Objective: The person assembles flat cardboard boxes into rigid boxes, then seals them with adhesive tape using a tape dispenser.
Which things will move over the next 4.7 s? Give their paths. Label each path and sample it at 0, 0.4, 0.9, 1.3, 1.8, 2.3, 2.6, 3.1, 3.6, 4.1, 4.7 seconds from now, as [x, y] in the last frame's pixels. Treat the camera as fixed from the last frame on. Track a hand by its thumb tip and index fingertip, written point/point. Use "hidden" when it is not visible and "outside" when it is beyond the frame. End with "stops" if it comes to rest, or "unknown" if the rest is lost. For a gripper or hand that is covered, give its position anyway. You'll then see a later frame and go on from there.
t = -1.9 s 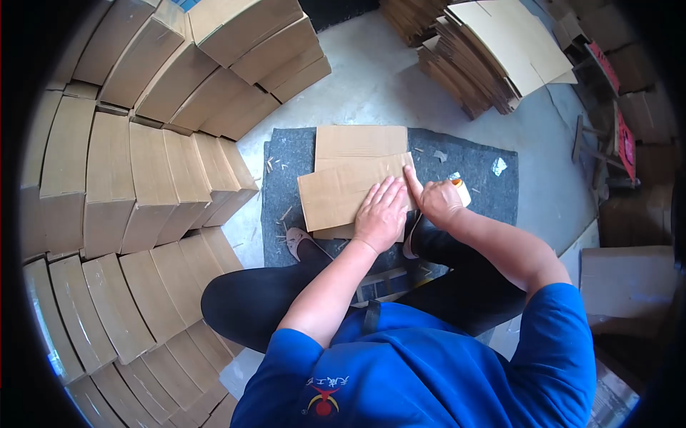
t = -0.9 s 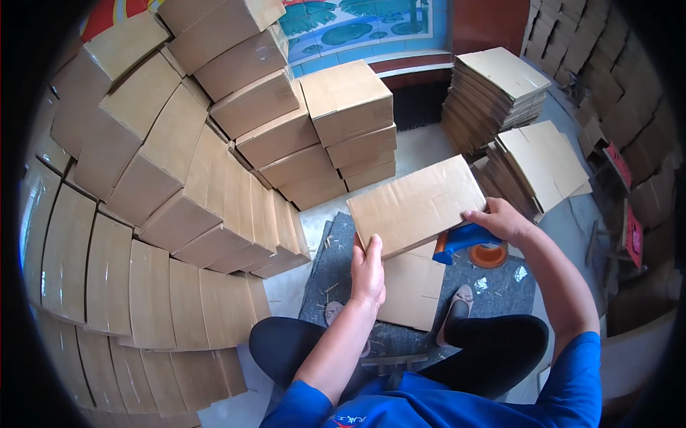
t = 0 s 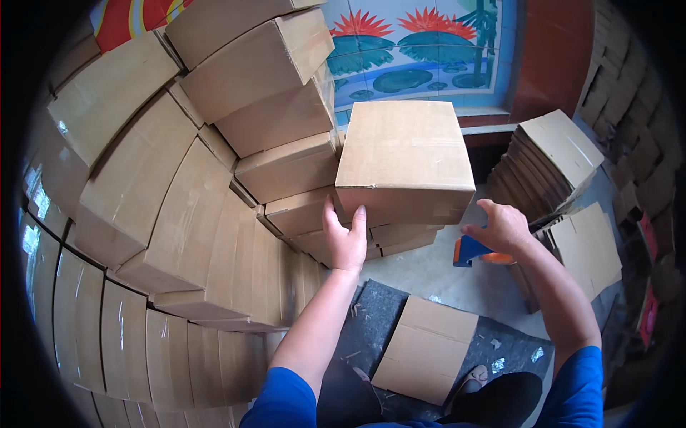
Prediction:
first brown cardboard box: [405, 163] [389, 139] [382, 164] stops
second brown cardboard box: [426, 349] [426, 349] [426, 349] [423, 347] [430, 349] [447, 374] [448, 374] [429, 363] [428, 363] [424, 356] [423, 358]
blue and orange tape dispenser: [478, 251] [443, 206] [483, 341] [523, 377] [516, 378] [462, 408] [466, 408] [468, 422] [459, 421] stops
left hand: [359, 207]/[332, 197] [366, 206]/[339, 190] [410, 299]/[409, 289] [390, 365]/[373, 357] [396, 374]/[384, 373] [450, 417]/[431, 414] [451, 400]/[442, 396] [412, 360]/[401, 366] [433, 410]/[441, 400] [432, 395]/[432, 385] [436, 362]/[440, 342]
right hand: [467, 231]/[483, 204] [435, 172]/[451, 168] [486, 321]/[489, 313] [532, 367]/[537, 358] [526, 368]/[530, 357] [446, 394]/[466, 392] [449, 395]/[464, 391] [460, 410]/[465, 404] [446, 407]/[456, 402] stops

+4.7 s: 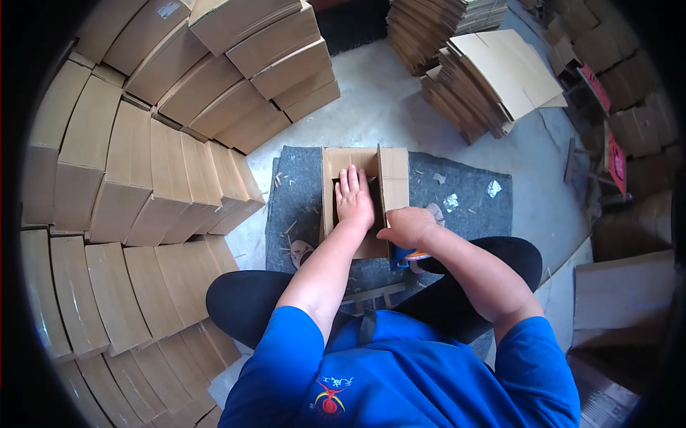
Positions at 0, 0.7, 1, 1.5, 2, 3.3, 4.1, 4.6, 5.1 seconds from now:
second brown cardboard box: [355, 201] [350, 204] [352, 206] [354, 205] [355, 209] [355, 187] [355, 201] stops
blue and orange tape dispenser: [408, 255] [414, 235] [419, 256] [426, 249] hidden [420, 169] [373, 159] [352, 163] [381, 158]
left hand: [362, 193]/[359, 170] [360, 209]/[342, 190] [355, 214]/[344, 191] [360, 215]/[353, 195] [362, 236]/[354, 197] [337, 214]/[338, 215] [335, 148]/[347, 150] [319, 159]/[331, 161] [305, 171]/[310, 174]
right hand: [380, 237]/[394, 229] [365, 249]/[365, 210] [373, 269]/[375, 224] [380, 263]/[378, 218] [384, 262]/[378, 217] [424, 170]/[433, 142] [388, 154]/[393, 143] [362, 156]/[368, 148] [387, 150]/[395, 144]

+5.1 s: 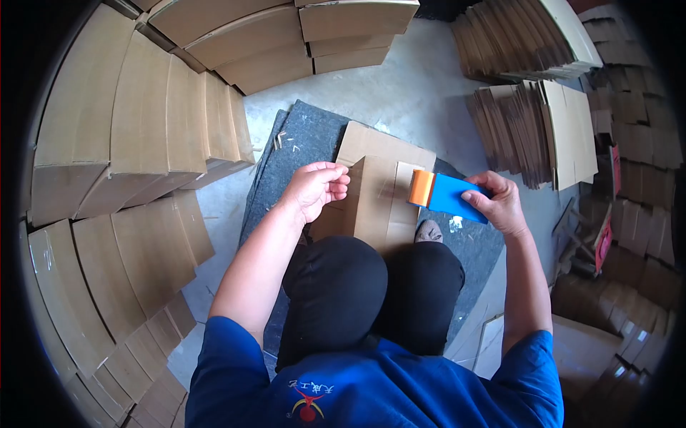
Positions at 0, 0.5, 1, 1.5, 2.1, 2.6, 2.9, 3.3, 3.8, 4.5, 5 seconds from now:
second brown cardboard box: [375, 207] [375, 204] [381, 202] [392, 204] [383, 204] [379, 201] [383, 202] [387, 221] [387, 221] [387, 221] [381, 215]
blue and orange tape dispenser: [448, 196] [440, 186] [439, 186] [481, 194] [441, 190] [463, 200] [478, 208] [501, 220] [482, 349] [443, 291] [430, 271]
left hand: [340, 165]/[344, 169] [354, 171]/[352, 164] [393, 156]/[388, 151] [404, 161]/[390, 163] [336, 132]/[344, 136] [364, 208]/[359, 169] [374, 179]/[357, 171] [368, 193]/[378, 187] [407, 354]/[454, 347] [341, 265]/[340, 271] [345, 243]/[344, 242]
right hand: [463, 194]/[468, 186] [452, 184]/[456, 178] [450, 181]/[457, 179] [488, 193]/[499, 195] [442, 188]/[459, 189] [422, 200]/[425, 183] [419, 204]/[425, 199] [527, 222]/[524, 216] [505, 358]/[515, 335] [452, 292]/[457, 278] [440, 272]/[447, 261]

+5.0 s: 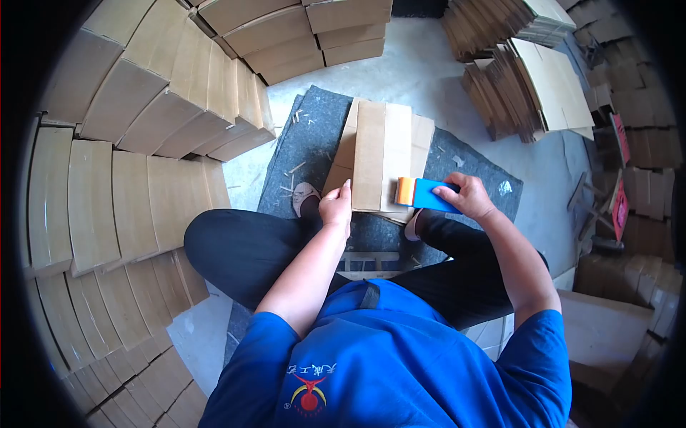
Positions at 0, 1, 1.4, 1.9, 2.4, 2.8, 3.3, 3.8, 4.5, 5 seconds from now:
second brown cardboard box: [382, 158] [383, 154] [385, 154] [386, 154] [401, 152] [401, 154] [401, 154] [401, 154] [401, 154] [394, 161]
blue and orange tape dispenser: [428, 195] [460, 196] [418, 196] [435, 202] [450, 208] [490, 164] [436, 180] [437, 167] [392, 140] [386, 152]
left hand: [349, 182]/[350, 187] [396, 208]/[382, 171] unknown
right hand: [435, 190]/[443, 186] [467, 193]/[481, 191] [420, 192]/[427, 184] [388, 251]/[390, 248] [452, 195]/[455, 184] [495, 157]/[501, 157] [450, 178]/[452, 167] [447, 162]/[451, 156] [399, 135]/[411, 131] [342, 125]/[362, 129]

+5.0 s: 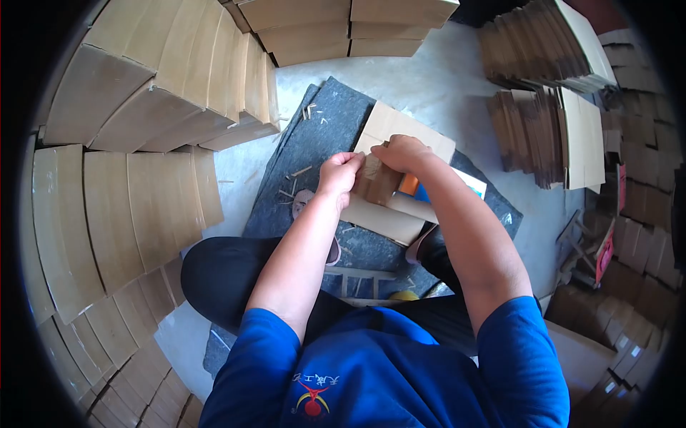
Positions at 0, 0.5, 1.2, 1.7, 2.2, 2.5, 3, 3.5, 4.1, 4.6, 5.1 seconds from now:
blue and orange tape dispenser: [416, 188] [420, 191] [442, 194] [491, 215] [492, 216] [492, 214] [493, 217] [502, 223] [516, 235] [486, 238] [492, 245]
left hand: [363, 154]/[362, 157] [362, 164]/[347, 163] [390, 159]/[376, 148] [390, 159]/[378, 150] [461, 235]/[469, 202] [422, 205]/[420, 165] [442, 221]/[446, 181] [477, 233]/[482, 188] [474, 230]/[488, 190] [470, 221]/[476, 214] [461, 228]/[467, 204]
right hand: [374, 149]/[391, 153] [379, 151]/[392, 149] [449, 185]/[462, 195] [500, 214]/[506, 217] [497, 215]/[507, 218] [499, 214]/[507, 219] [501, 216]/[508, 223] [510, 222]/[513, 224] [522, 236]/[528, 239] [470, 227]/[475, 205] [470, 233]/[477, 204]

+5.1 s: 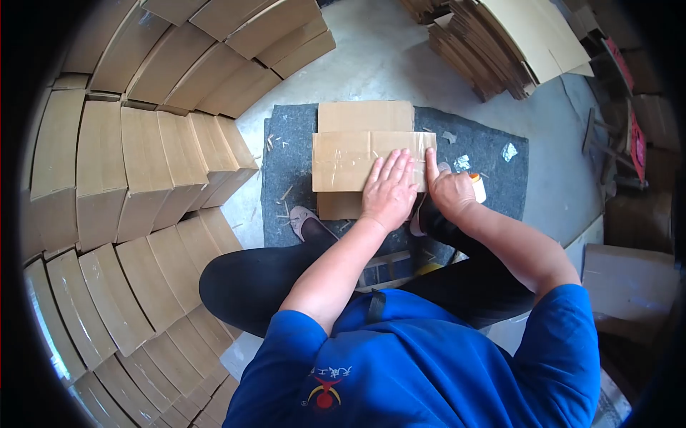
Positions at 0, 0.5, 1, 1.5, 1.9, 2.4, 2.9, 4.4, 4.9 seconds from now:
blue and orange tape dispenser: [472, 187] [445, 223] [431, 208] outside outside outside outside [255, 76] [258, 70]
left hand: [416, 185]/[411, 158] [343, 167]/[303, 146] [311, 164]/[315, 163] [211, 90]/[108, 74] outside unknown
right hand: [440, 185]/[432, 151] [428, 208]/[440, 164] [418, 182]/[429, 167] unknown

